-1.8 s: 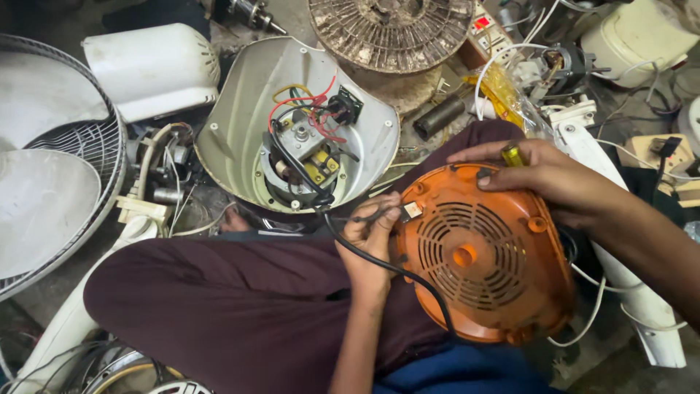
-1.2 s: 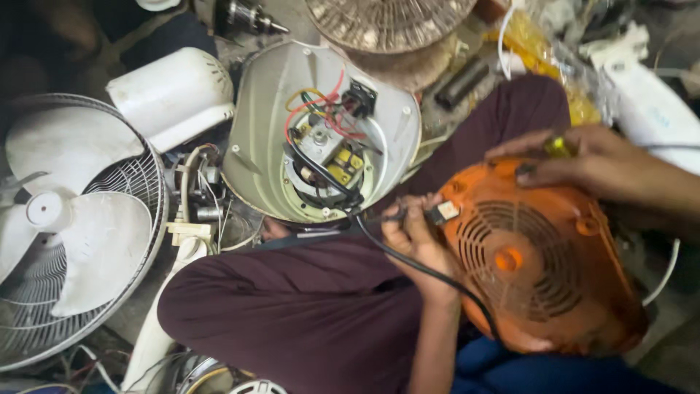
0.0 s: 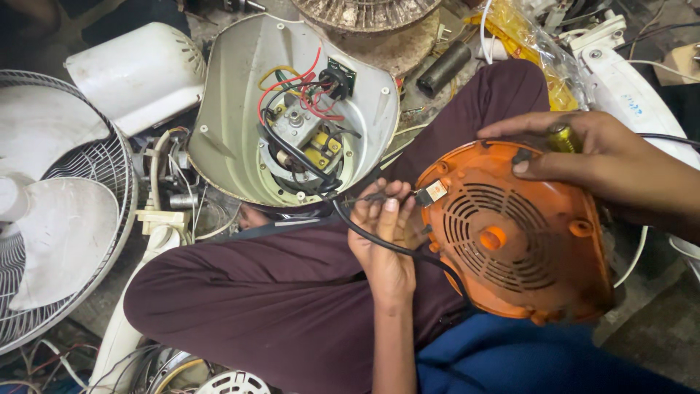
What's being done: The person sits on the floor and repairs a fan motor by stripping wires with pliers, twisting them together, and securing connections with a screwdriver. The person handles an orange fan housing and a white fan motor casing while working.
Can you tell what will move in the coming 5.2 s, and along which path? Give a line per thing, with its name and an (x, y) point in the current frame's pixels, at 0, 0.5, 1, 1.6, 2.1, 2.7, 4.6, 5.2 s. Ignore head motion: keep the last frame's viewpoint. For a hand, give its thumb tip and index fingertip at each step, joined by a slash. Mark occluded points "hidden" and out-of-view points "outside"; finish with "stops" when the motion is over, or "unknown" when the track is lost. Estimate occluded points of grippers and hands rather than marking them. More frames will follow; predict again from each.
orange vented housing cover: (511, 233) (512, 226) (501, 225) (482, 214) (449, 212) (459, 220) (453, 218) (453, 218)
yellow-handled screwdriver: (562, 138) (566, 135) (551, 137) (506, 124) (471, 157) (419, 152) hidden (570, 26)
left hand: (390, 202)/(380, 182) (368, 221)/(375, 200) (356, 237)/(354, 228) (373, 211)/(373, 208) (370, 205)/(371, 201) (379, 205)/(378, 204) outside (174, 262)/(155, 250)
right hand: (518, 171)/(486, 143) (518, 169)/(495, 137) (508, 171)/(477, 140) (483, 153)/(452, 132) (430, 167)/(434, 138) (412, 182)/(407, 171) (433, 142)/(435, 139) outside

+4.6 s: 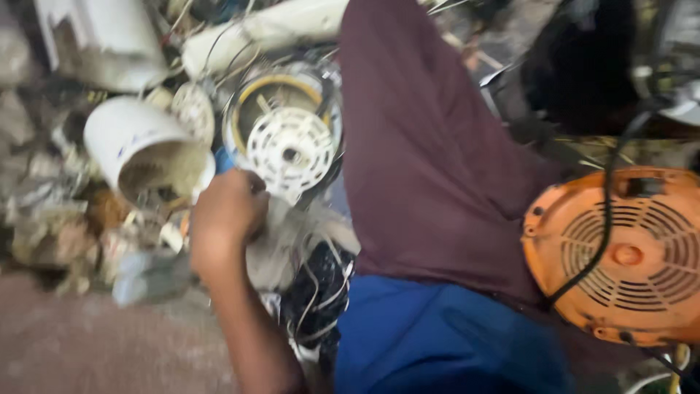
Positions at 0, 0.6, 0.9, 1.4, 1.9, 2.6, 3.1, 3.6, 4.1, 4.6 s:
left hand: (263, 198)/(256, 190) (661, 77)/(643, 50) outside outside outside outside outside outside outside outside
right hand: (664, 258)/(659, 257) outside outside outside outside outside outside outside outside outside

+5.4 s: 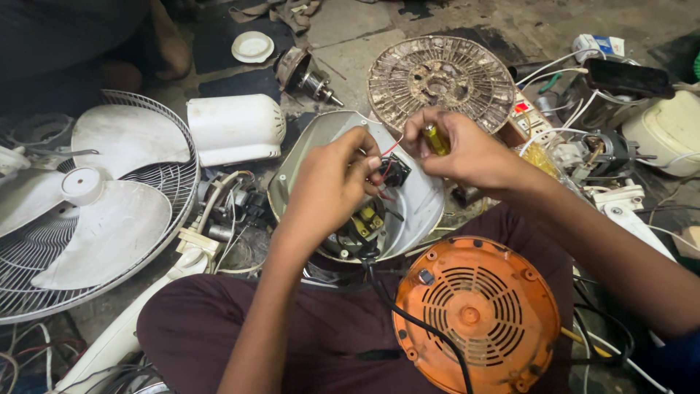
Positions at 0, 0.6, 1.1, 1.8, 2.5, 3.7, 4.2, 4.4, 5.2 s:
yellow-handled screwdriver: (435, 139) (423, 149) (440, 153) (525, 157) hidden hidden hidden hidden hidden
red-handled pliers: hidden hidden hidden (447, 194) (447, 194) (447, 194) (447, 194) (441, 195) (419, 199)
red motor lead wire: (392, 148) (382, 152) (328, 203) stops
left hand: (378, 163)/(376, 161) (362, 136)/(355, 134) (340, 140)/(323, 118) (359, 153)/(357, 144) (341, 139)/(345, 132) (422, 202)/(417, 194) (413, 183)/(414, 177) (404, 167)/(410, 159) (352, 138)/(355, 138)
right hand: (419, 167)/(408, 147) (398, 177)/(393, 176) (404, 165)/(404, 152) (502, 133)/(498, 137) (568, 275)/(573, 272) (521, 227)/(520, 221) (458, 195)/(453, 182) (420, 191)/(417, 179) (417, 186)/(424, 186)

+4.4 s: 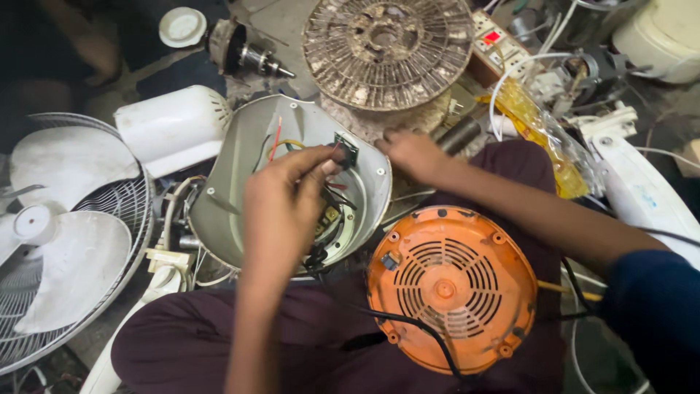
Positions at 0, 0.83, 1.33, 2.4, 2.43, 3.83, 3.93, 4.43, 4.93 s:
red-handled pliers: (399, 171) (387, 171) (392, 171) (491, 171) (471, 168) (357, 154) (357, 151) (362, 143) (408, 107)
left hand: (330, 165)/(337, 152) (277, 133)/(282, 131) (265, 133)/(270, 124) (312, 133)/(316, 129) (314, 133)/(318, 130) (316, 130)/(320, 126) (316, 129)/(319, 125) (316, 129)/(322, 117) (304, 133)/(319, 116)
right hand: (388, 160)/(383, 147) (387, 153)/(395, 151) (389, 158)/(400, 153) (474, 176)/(479, 156) (461, 168)/(469, 145) (380, 155)/(377, 120) (379, 153)/(375, 120) (373, 159)/(362, 146) (391, 114)/(391, 96)

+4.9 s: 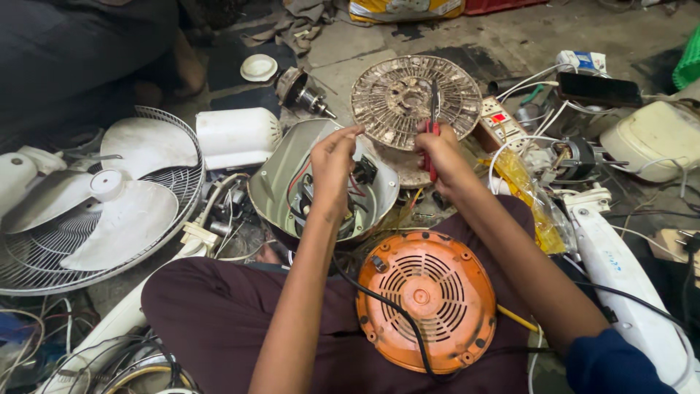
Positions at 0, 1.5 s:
red-handled pliers: (432, 129) (379, 129)
left hand: (350, 135)/(364, 127) (343, 114)/(348, 109)
right hand: (417, 141)/(420, 129) (382, 148)/(391, 111)

